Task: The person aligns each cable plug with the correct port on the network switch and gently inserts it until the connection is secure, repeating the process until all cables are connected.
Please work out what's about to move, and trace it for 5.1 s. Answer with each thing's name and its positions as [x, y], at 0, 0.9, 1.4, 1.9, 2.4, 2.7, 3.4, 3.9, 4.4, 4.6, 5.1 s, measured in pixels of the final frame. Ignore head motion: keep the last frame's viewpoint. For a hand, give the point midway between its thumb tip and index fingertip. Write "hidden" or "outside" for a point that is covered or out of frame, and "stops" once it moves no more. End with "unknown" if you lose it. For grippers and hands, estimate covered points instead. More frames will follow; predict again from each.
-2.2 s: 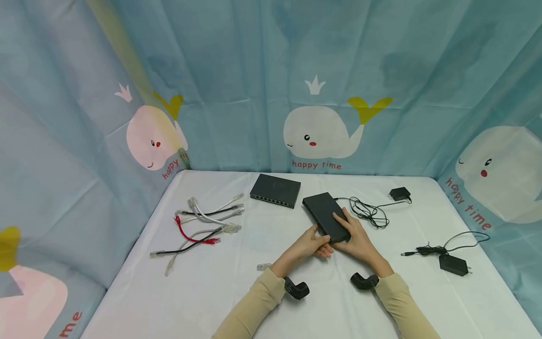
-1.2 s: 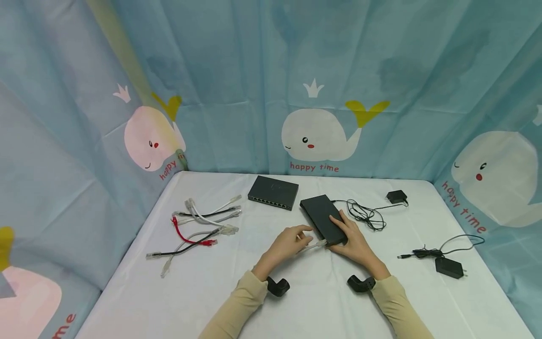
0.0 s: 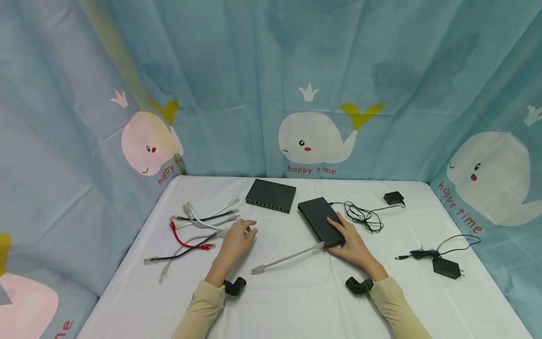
black network cable: [185, 252] [179, 256] [177, 257] [180, 254] [191, 254] [199, 257] [215, 260] [227, 261] [237, 259] [240, 260] [246, 261]
left hand: [251, 228] [213, 231] [209, 236] [213, 229] [227, 227] [236, 230] [256, 235] [271, 236] [285, 238] [290, 238] [298, 239]

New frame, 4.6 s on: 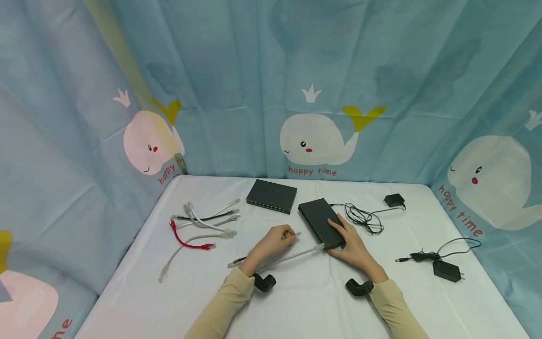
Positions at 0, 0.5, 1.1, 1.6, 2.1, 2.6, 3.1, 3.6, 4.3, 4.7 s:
black network cable: [240, 260] [247, 261] [252, 259] hidden hidden hidden hidden hidden [310, 235] [308, 237]
left hand: [291, 239] [299, 240] [305, 238] [306, 240] [308, 238] [310, 236] [311, 235] [310, 237] [305, 239] [301, 240]

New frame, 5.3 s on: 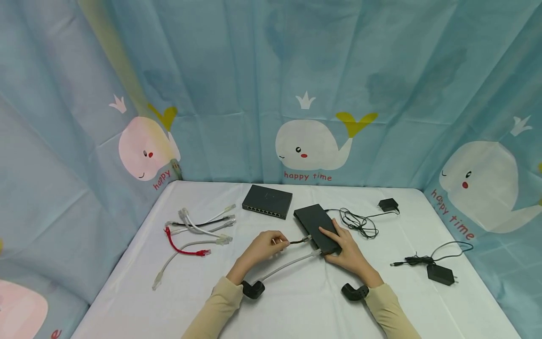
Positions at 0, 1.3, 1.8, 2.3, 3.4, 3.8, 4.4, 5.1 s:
red network cable: [178, 250] [178, 250] [178, 250] [176, 248] [170, 257] [176, 262] [239, 231] [220, 251]
left hand: [284, 246] [235, 253] [211, 255] [205, 255] [204, 244] [216, 240] [243, 234] [263, 235]

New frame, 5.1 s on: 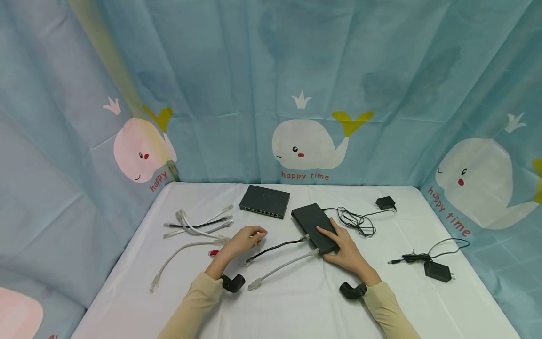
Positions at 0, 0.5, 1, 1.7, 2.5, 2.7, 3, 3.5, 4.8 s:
red network cable: [218, 252] [273, 233] [286, 230] [294, 227] [294, 227] [294, 227] [295, 226] [293, 228] [253, 235]
left hand: [261, 236] [271, 237] [283, 234] [291, 230] [292, 230] [293, 230] [293, 229] [295, 229] [296, 226]

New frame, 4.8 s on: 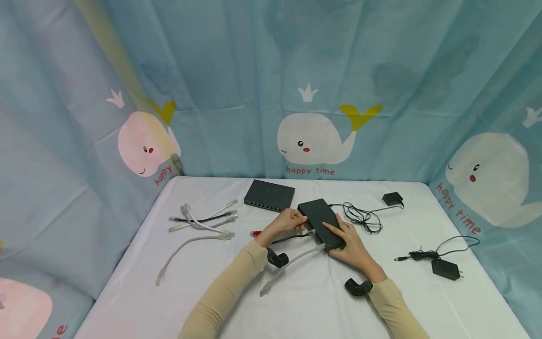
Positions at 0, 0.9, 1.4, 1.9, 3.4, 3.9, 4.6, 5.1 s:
red network cable: [258, 233] [298, 224] [284, 232] stops
grey network cable: [184, 244] [184, 244] [184, 244] [184, 244] [185, 243] [188, 246] [237, 228] [253, 224]
left hand: [301, 222] [299, 223] [288, 225] [267, 227] [217, 240] [220, 239] [232, 230] [248, 227]

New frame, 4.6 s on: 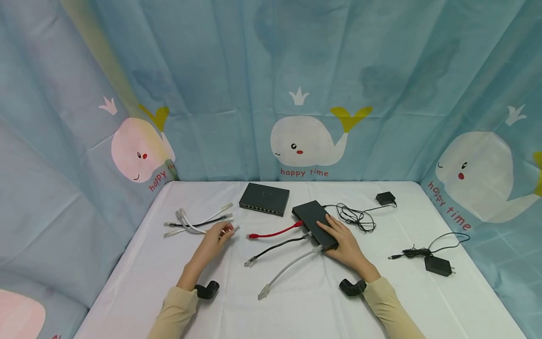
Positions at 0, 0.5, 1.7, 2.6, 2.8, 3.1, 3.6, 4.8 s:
grey network cable: [232, 231] [248, 226] [276, 221] [290, 215] [291, 214] [262, 268] [263, 261] [270, 260]
left hand: [228, 233] [243, 230] [271, 223] [284, 218] [285, 217] [287, 217] [287, 218] [290, 215]

